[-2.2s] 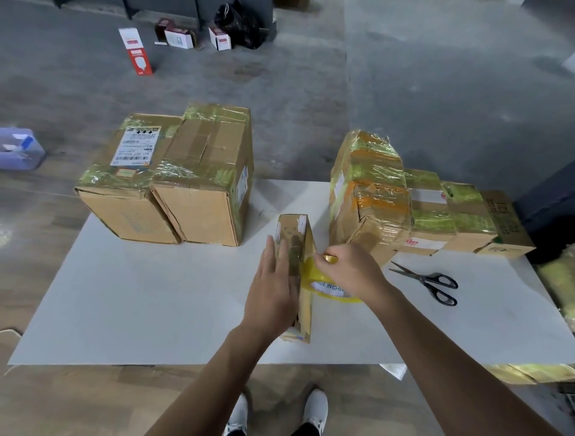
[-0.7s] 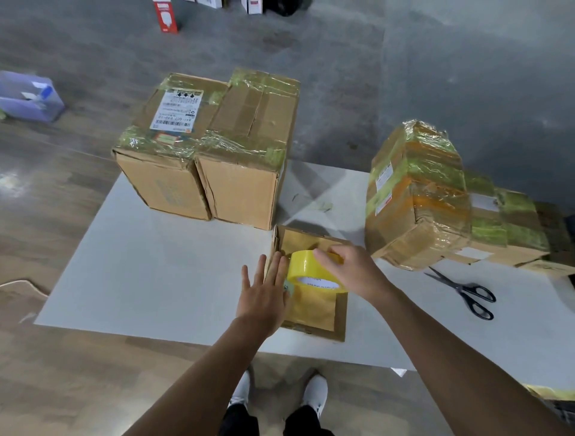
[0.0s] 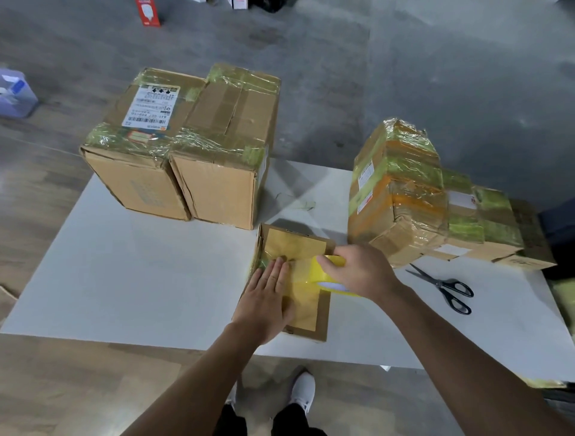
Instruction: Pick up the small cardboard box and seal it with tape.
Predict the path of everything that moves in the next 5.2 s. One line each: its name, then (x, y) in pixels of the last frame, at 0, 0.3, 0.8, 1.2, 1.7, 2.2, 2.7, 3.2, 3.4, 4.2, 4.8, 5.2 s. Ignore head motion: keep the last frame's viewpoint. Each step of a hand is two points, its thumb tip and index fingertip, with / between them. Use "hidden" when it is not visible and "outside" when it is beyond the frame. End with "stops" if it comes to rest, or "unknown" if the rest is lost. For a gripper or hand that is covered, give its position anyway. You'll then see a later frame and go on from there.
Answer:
small flat cardboard box with blue paint marks: (287, 283) (288, 281) (289, 282) (290, 280) (301, 265) (293, 260) (298, 262) (312, 259) (312, 258) (300, 273) (285, 281) (279, 282)
yellow tape roll: (335, 276) (339, 276) (363, 288) (363, 291) (372, 272) (366, 268) (368, 279) (363, 266) (359, 269) (331, 261) (312, 268) (307, 269)
left hand: (294, 296)/(284, 260) (303, 292)/(293, 256) (314, 294)/(292, 260) (330, 305)/(313, 265) (326, 279)/(333, 241) (306, 272)/(319, 232) (309, 274)/(328, 235) (299, 268)/(318, 232) (295, 266)/(315, 233) (295, 246)/(273, 222) (252, 258)/(265, 246) (248, 264)/(244, 242)
right hand: (319, 256)/(347, 269) (327, 256)/(349, 271) (351, 272)/(379, 286) (351, 274)/(378, 289) (359, 245)/(388, 265) (351, 244)/(383, 261) (354, 252)/(386, 269) (349, 235)/(371, 255) (344, 241)/(363, 262) (321, 239)/(327, 252) (305, 250)/(331, 267) (294, 244)/(319, 263)

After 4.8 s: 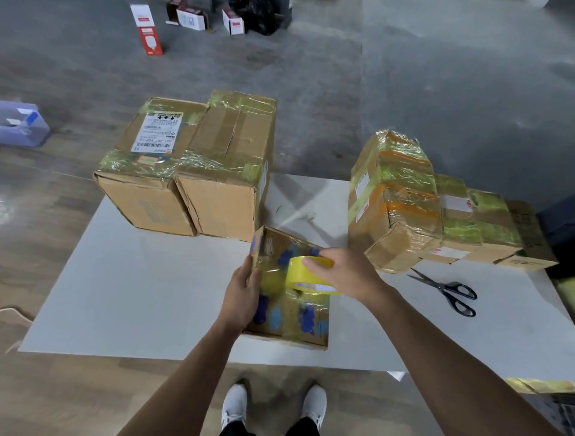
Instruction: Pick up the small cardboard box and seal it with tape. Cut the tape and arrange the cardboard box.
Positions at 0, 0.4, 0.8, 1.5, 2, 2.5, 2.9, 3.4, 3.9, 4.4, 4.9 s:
small flat cardboard box with blue paint marks: (287, 289) (283, 292) (285, 297) (284, 295) (281, 295) (283, 295) (284, 292) (290, 289) (302, 292) stops
yellow tape roll: (313, 276) (310, 277) (305, 281) (325, 285) (324, 284) (348, 296) (350, 303) (356, 312) (381, 316) (361, 310) (361, 310)
black-handled scissors: (447, 289) (447, 289) (447, 289) (447, 289) (447, 289) (447, 289) (447, 289) (447, 289) (447, 289) (437, 287) (426, 293)
left hand: (255, 269)/(268, 257) (253, 275)/(248, 255) (277, 301)/(267, 268) (292, 306)/(279, 271) (303, 306)/(288, 272) (307, 305)/(290, 273) (323, 319)/(325, 279) (328, 323)/(338, 283) (378, 295)/(381, 279) (465, 291)/(464, 286) (458, 300)/(457, 290)
right hand: (305, 259)/(332, 274) (295, 254)/(320, 271) (296, 260)/(312, 273) (309, 264)/(337, 276) (311, 263)/(339, 275) (337, 280)/(363, 287) (339, 282)/(358, 296) (353, 281)/(367, 300) (389, 276)/(396, 292) (463, 288)/(455, 290) (453, 301)/(449, 288)

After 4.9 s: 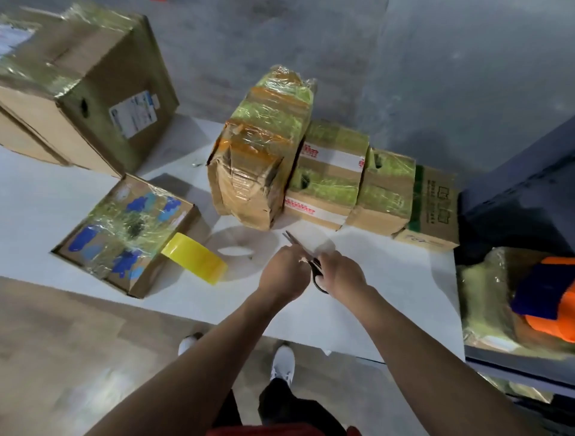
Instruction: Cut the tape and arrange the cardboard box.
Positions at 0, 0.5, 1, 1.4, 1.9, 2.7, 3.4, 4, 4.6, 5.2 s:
yellow tape roll: (195, 258) (195, 258) (201, 258) (184, 269) (150, 292) (144, 297) (149, 298) (152, 298) (151, 299) (155, 301)
black-handled scissors: (309, 260) (245, 232) (193, 211) (189, 221) (199, 235) (184, 251) (187, 252) (187, 252) (189, 252) (194, 249)
left hand: (296, 261)/(308, 253) (194, 221)/(206, 217) (170, 240)/(182, 251) (157, 247)/(163, 252) (139, 256)/(140, 264) (136, 258)/(142, 265) (132, 260)/(150, 263) (130, 259)/(149, 259) (126, 260)/(144, 260) (140, 264)/(150, 264)
right hand: (317, 268)/(324, 254) (254, 246)/(244, 238) (200, 211)/(189, 213) (185, 231)/(183, 224) (180, 239)/(209, 238) (173, 255)/(181, 257) (176, 256)/(183, 257) (182, 257)/(183, 259) (186, 258)/(183, 257) (184, 257)/(199, 262)

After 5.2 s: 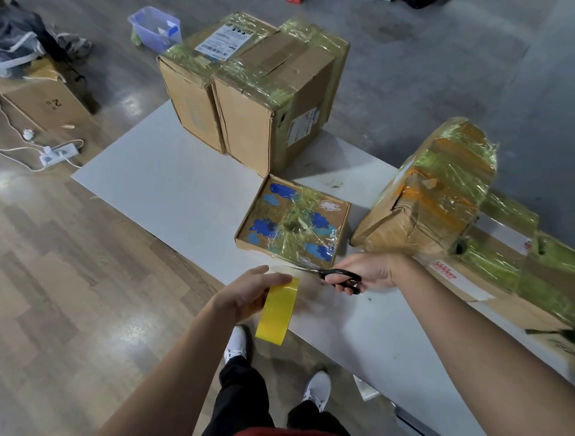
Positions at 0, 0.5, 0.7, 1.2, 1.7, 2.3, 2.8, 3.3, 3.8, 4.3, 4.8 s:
small flat cardboard box with blue paint marks: (293, 225) (293, 225) (293, 225) (293, 225) (293, 225) (295, 224) (281, 243) (292, 259) (290, 258) (301, 245) (296, 231)
yellow tape roll: (277, 309) (348, 331) (375, 335) (387, 324) (397, 325) (410, 336) stops
black-handled scissors: (323, 272) (389, 314) (420, 329) (427, 329) (423, 311) (444, 343) stops
left hand: (296, 281)/(282, 274) (357, 304)/(357, 315) (381, 307)/(386, 321) (384, 295)/(380, 292) (411, 293)/(416, 311) (318, 230)/(315, 244) (299, 197)/(295, 202) (287, 238)/(265, 217) (282, 233)/(263, 219) (296, 234)/(286, 221) (305, 209)/(309, 217)
right hand: (323, 283)/(326, 287) (392, 332)/(384, 319) (425, 351)/(424, 344) (452, 352)/(451, 346) (451, 328)/(444, 318) (340, 249)/(347, 265) (311, 255)/(334, 245) (290, 236)/(335, 219) (295, 252)/(342, 253) (326, 230)/(344, 228) (313, 203)/(339, 199)

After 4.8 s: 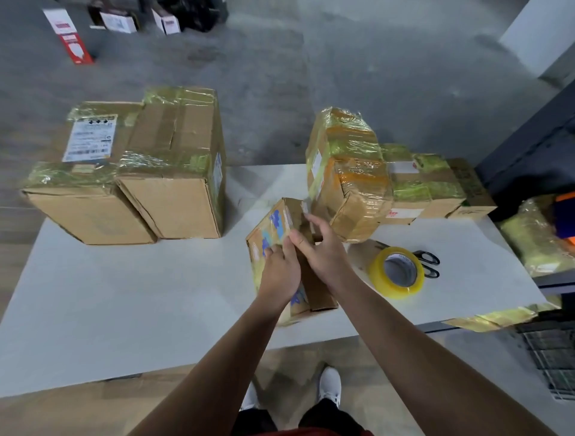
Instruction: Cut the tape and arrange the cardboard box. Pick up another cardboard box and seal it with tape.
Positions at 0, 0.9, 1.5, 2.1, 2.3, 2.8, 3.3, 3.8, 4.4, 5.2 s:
small flat cardboard box with blue paint marks: (289, 261) (279, 264) (253, 276) (273, 248) (276, 229) (274, 204) (275, 190) (274, 182) stops
large taped cardboard box with a side label: (175, 164) (175, 164) (175, 164) (175, 164) (175, 164) (175, 164) (175, 164) (175, 164) (186, 166) (217, 217)
left hand: (288, 239)/(287, 242) (275, 236)/(262, 248) (234, 263)/(225, 264) (253, 235)/(228, 228) (250, 218)/(228, 212) (260, 223)/(244, 198) (266, 216)/(251, 197) (273, 180)/(277, 173) (138, 144)/(143, 134) (163, 198)/(164, 188)
right hand: (292, 230)/(304, 214) (289, 225)/(285, 231) (273, 249)/(280, 252) (297, 229)/(307, 234) (296, 213)/(310, 215) (285, 213)/(295, 192) (267, 217)/(285, 186) (269, 185)/(270, 186) (199, 130)/(206, 144) (234, 196)/(248, 198)

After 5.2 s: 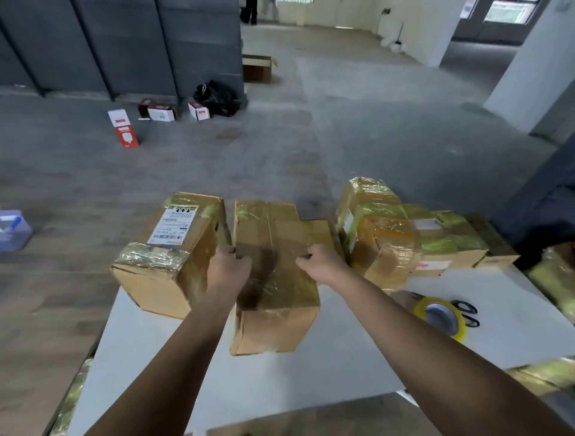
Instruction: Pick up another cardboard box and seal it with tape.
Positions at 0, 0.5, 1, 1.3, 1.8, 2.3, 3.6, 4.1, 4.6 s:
yellow tape roll: (440, 320) (440, 320) (440, 320) (440, 320) (440, 320) (440, 320) (440, 320) (432, 321) (420, 323)
large taped cardboard box with a side label: (272, 274) (294, 324) (329, 338) (335, 332) (309, 330) (310, 336) (317, 330) (303, 330) (303, 330)
left hand: (244, 260)/(242, 252) (268, 311)/(255, 305) (318, 336)/(289, 329) (316, 329)/(284, 310) (301, 305)/(282, 322) (263, 313)/(268, 329) (328, 323)/(323, 287) (439, 321)/(436, 300) (433, 321)/(417, 312)
right hand: (297, 257)/(305, 257) (326, 287)/(330, 296) (360, 299)/(359, 291) (367, 292)/(381, 311) (317, 308)/(320, 287) (321, 318)/(326, 287) (353, 315)/(361, 298) (441, 317)/(435, 307) (449, 312)/(457, 313)

